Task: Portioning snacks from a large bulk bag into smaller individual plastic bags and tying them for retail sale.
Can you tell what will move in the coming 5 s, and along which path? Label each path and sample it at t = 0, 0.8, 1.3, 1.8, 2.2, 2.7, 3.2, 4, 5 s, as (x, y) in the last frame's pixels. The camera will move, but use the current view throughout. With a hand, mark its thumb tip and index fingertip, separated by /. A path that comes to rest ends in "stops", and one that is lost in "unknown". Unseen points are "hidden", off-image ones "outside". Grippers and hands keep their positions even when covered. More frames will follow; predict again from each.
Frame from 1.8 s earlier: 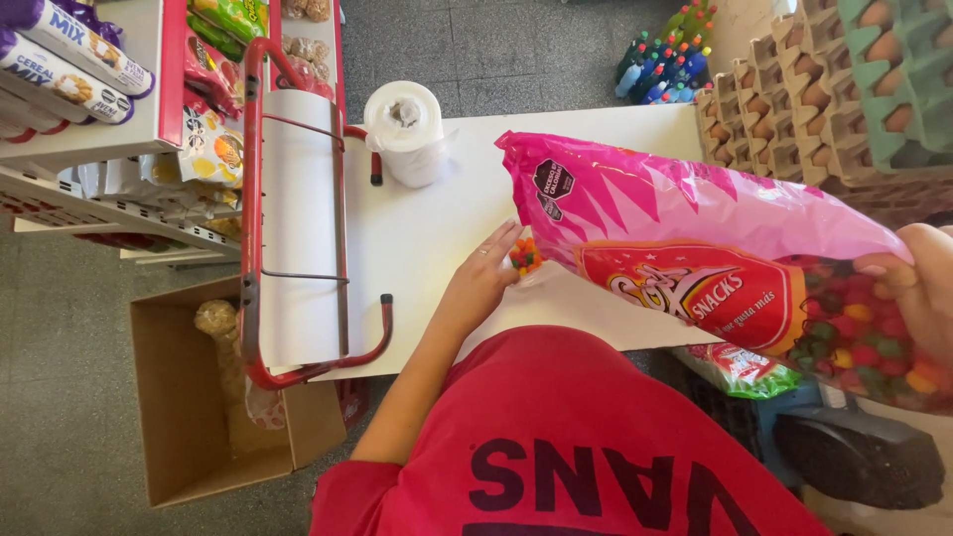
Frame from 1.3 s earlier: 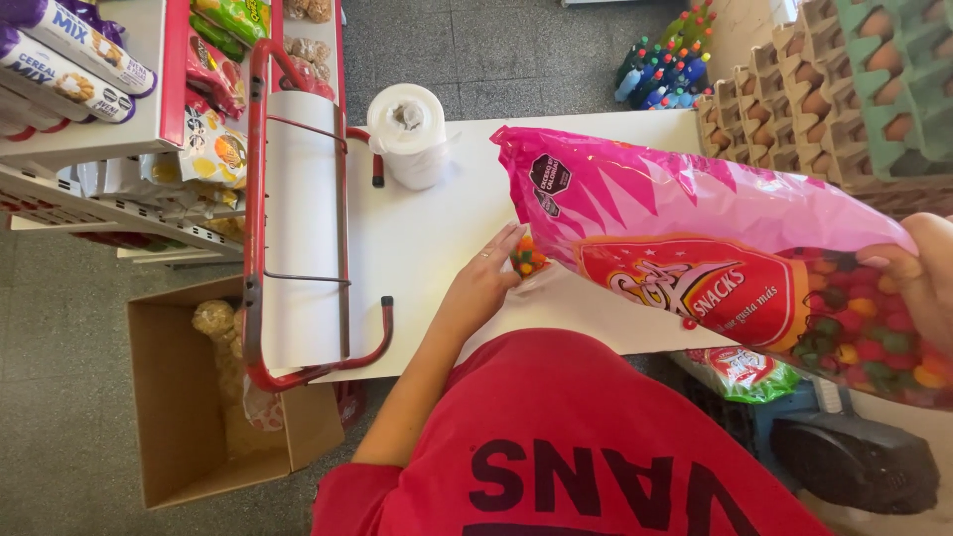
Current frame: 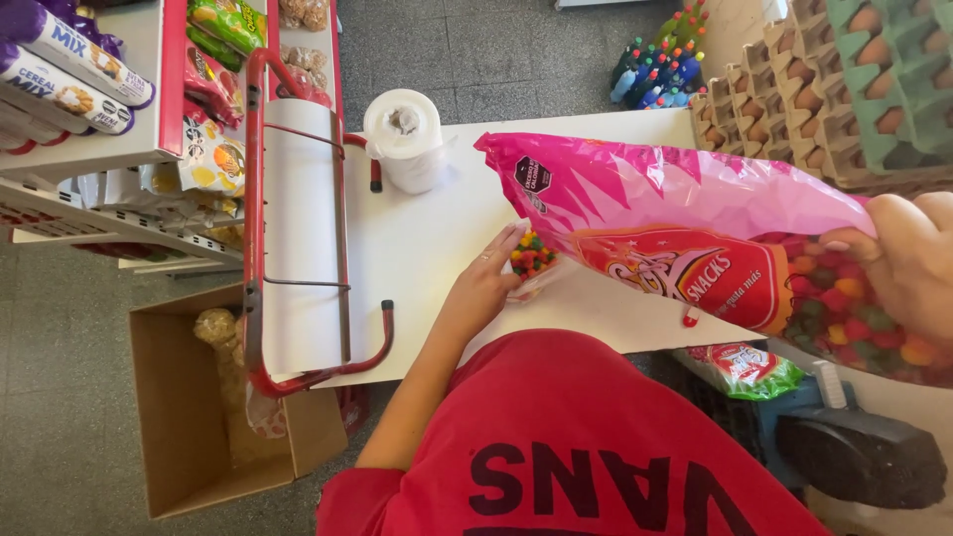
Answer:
large pink snack bag: (707, 250) (707, 254) (706, 255) (698, 250) (698, 254) (695, 260) (692, 260) (688, 254) (699, 254)
left hand: (511, 281)/(507, 294) (522, 284)/(508, 294) (505, 274)/(510, 288) (535, 287)/(536, 286) (505, 244)/(484, 215) (514, 222)/(519, 221) (521, 259)/(497, 215) (524, 223)/(513, 186) (535, 210)/(542, 198)
right hand: (827, 239)/(887, 236) (836, 242)/(887, 250) (832, 248)/(884, 245) (820, 245)/(874, 235) (819, 249)/(873, 246) (811, 252)/(871, 260) (806, 251)/(864, 260) (801, 241)/(864, 253) (819, 239)/(876, 251)

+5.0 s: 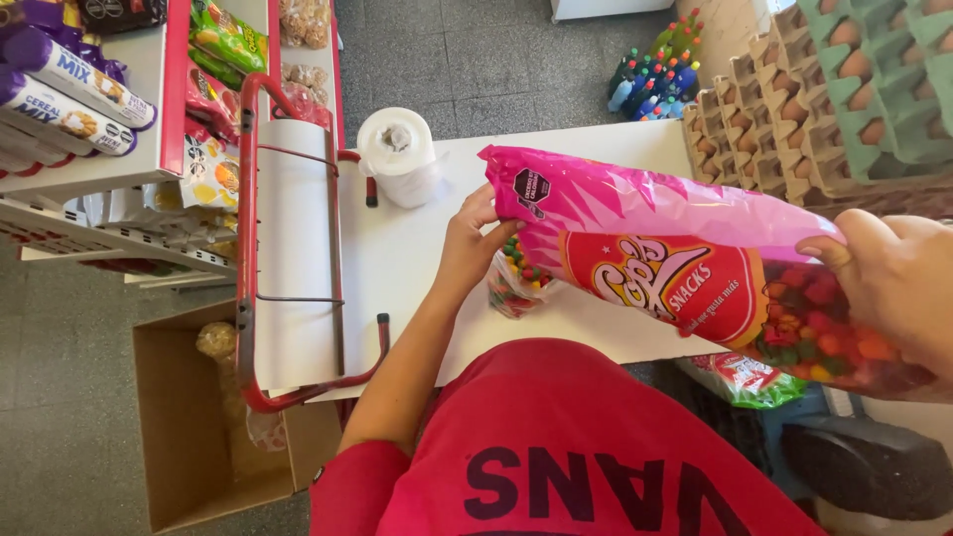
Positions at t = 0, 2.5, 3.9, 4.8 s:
large pink snack bag: (688, 264) (782, 138) (765, 136) (765, 136)
small clear bag of colorful snacks: (518, 277) (518, 277) (531, 276) (540, 272)
right hand: (807, 248)/(865, 259) (728, 245)/(738, 227) (579, 259)/(572, 245) (615, 287)/(599, 274)

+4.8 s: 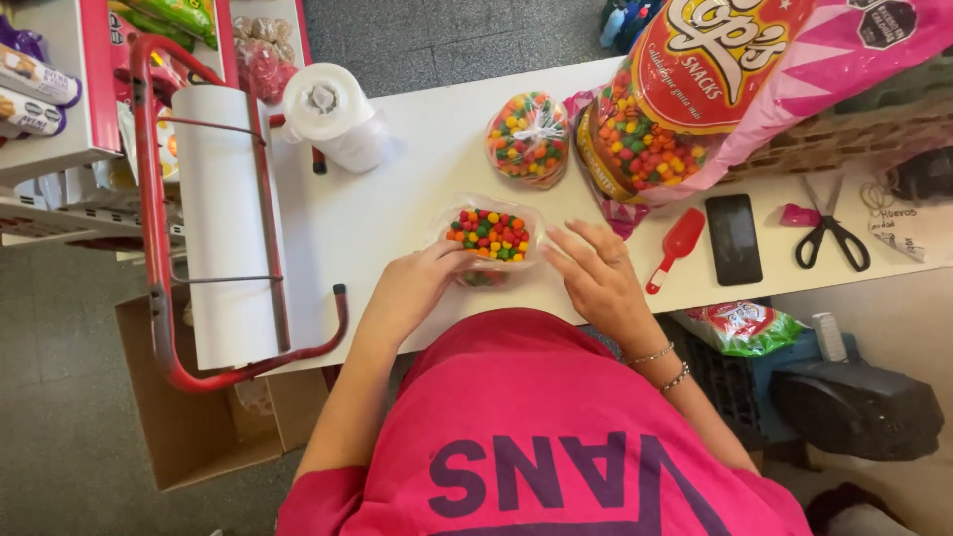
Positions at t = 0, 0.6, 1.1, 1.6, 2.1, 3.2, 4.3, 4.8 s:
small clear bag of colorful snacks: (488, 241) (476, 242) (489, 276) (490, 265) (501, 246) (482, 268) (491, 243) (499, 236)
left hand: (454, 273)/(469, 253) (428, 270)/(448, 242) (451, 306)/(442, 277) (474, 250)/(498, 252) (498, 239)/(496, 251) (468, 230)/(473, 227) (473, 243)/(468, 237) (491, 225)/(479, 223)
right hand: (560, 255)/(540, 243) (517, 256)/(510, 253) (534, 290)/(534, 268) (533, 295)/(528, 297) (494, 253)/(493, 254) (495, 221)/(494, 175) (525, 229)/(527, 226) (509, 265)/(504, 260)

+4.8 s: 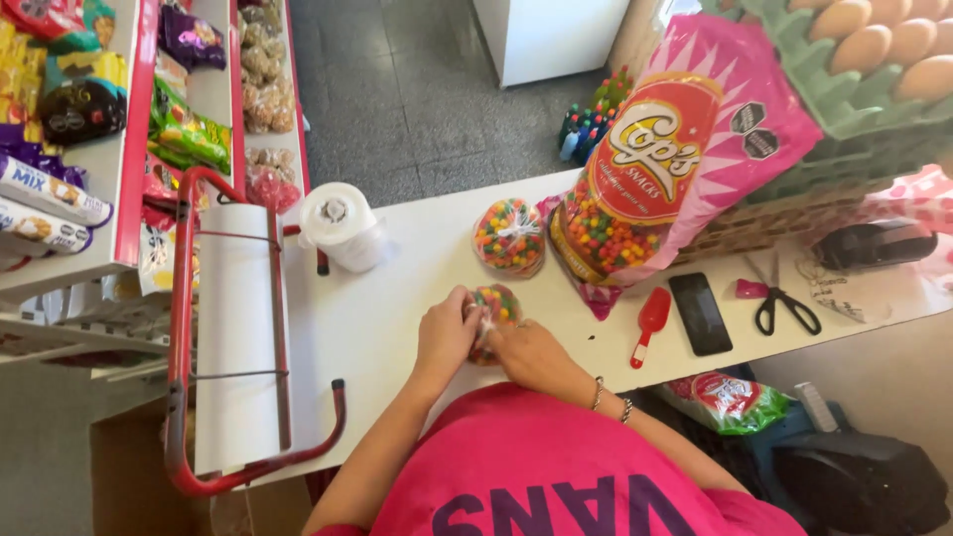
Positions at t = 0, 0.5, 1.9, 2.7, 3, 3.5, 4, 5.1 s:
small clear bag of colorful snacks: (490, 320) (501, 348) (465, 342) (476, 336) (479, 335) (470, 291) (446, 253) (449, 256)
white roll of plastic bags: (344, 226) (344, 226) (344, 226) (344, 226) (344, 226) (344, 226) (344, 226) (387, 330)
left hand: (482, 310)/(472, 309) (493, 330)/(489, 325) (480, 343)/(473, 358) (478, 343)/(481, 352) (475, 340)/(480, 344) (464, 310)/(453, 283) (393, 279)/(387, 264) (420, 365)/(388, 333)
right hand: (501, 346)/(496, 341) (497, 312)/(490, 309) (480, 353)/(483, 348) (486, 345)/(497, 350) (492, 351)/(506, 355) (481, 306)/(483, 309) (459, 279)/(452, 273) (434, 336)/(431, 327)

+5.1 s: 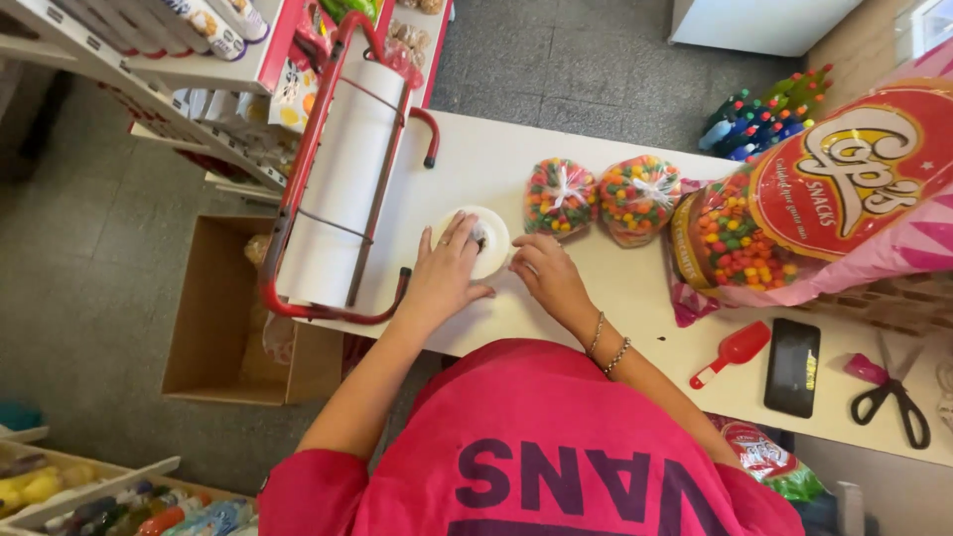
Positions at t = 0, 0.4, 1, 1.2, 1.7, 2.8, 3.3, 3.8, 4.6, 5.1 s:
white roll of plastic bags: (474, 246) (490, 249) (504, 247) (503, 246) (501, 246) (468, 243) (469, 249) (451, 218) (455, 217) (453, 173)
empty clear plastic bag: hidden (535, 310) (607, 325) (568, 303) (763, 449) (602, 297) (596, 290) stops
empty clear plastic bag: hidden hidden hidden hidden hidden (493, 295) (508, 319) (588, 335) (680, 330) (680, 372)
left hand: (491, 291)/(474, 249) (503, 300)/(481, 254) (518, 290)/(501, 256) (523, 283)/(505, 253) (518, 281)/(505, 253) (496, 271)/(472, 250) (475, 266)/(459, 253) (472, 259)/(448, 225) (477, 247)/(453, 222) (436, 175)/(435, 176)
right hand: (515, 270)/(516, 260) (585, 308)/(587, 314) (691, 333)/(677, 338) (572, 304)/(570, 317) (848, 504)/(825, 507) (552, 288)/(572, 260) (551, 337)/(544, 335) (722, 383)/(696, 375) (781, 338)/(772, 337) (755, 390)/(739, 397)

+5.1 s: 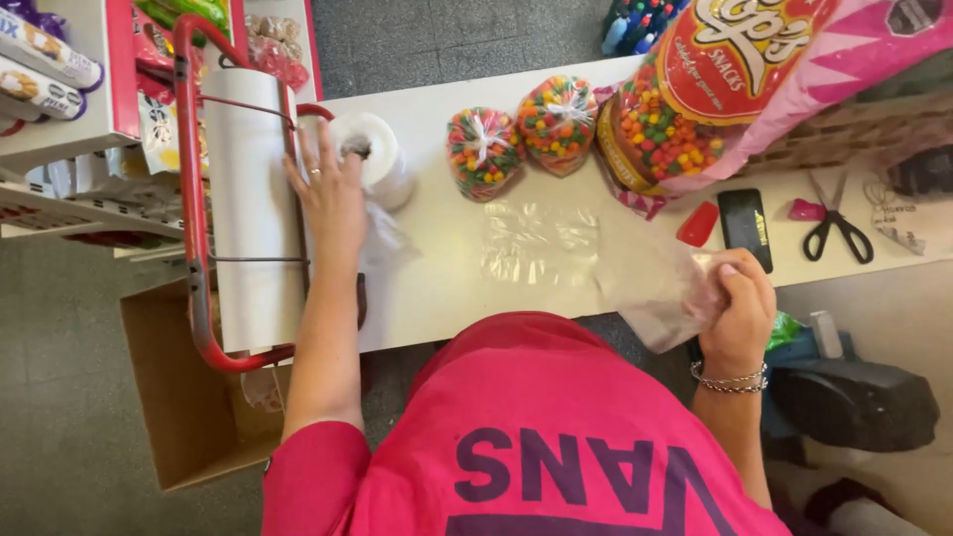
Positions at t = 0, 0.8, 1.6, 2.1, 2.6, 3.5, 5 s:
empty clear plastic bag: (548, 247) (404, 238) (422, 247) (422, 247) (422, 247) (422, 247) hidden
empty clear plastic bag: (655, 280) (660, 289) (563, 268) (561, 224) (593, 269) (580, 239) (619, 215)
left hand: (354, 168)/(354, 170) (415, 288)/(395, 250) (526, 251)/(523, 246) (542, 232)/(549, 219) (557, 218)/(555, 240) (512, 284)/(503, 286) (524, 221)/(505, 231)
right hand: (728, 270)/(715, 283) (720, 267)/(712, 268) (603, 255)/(597, 232) (604, 218)/(605, 193) (612, 239)/(618, 233) (631, 275)/(626, 269) (705, 238)/(698, 252)

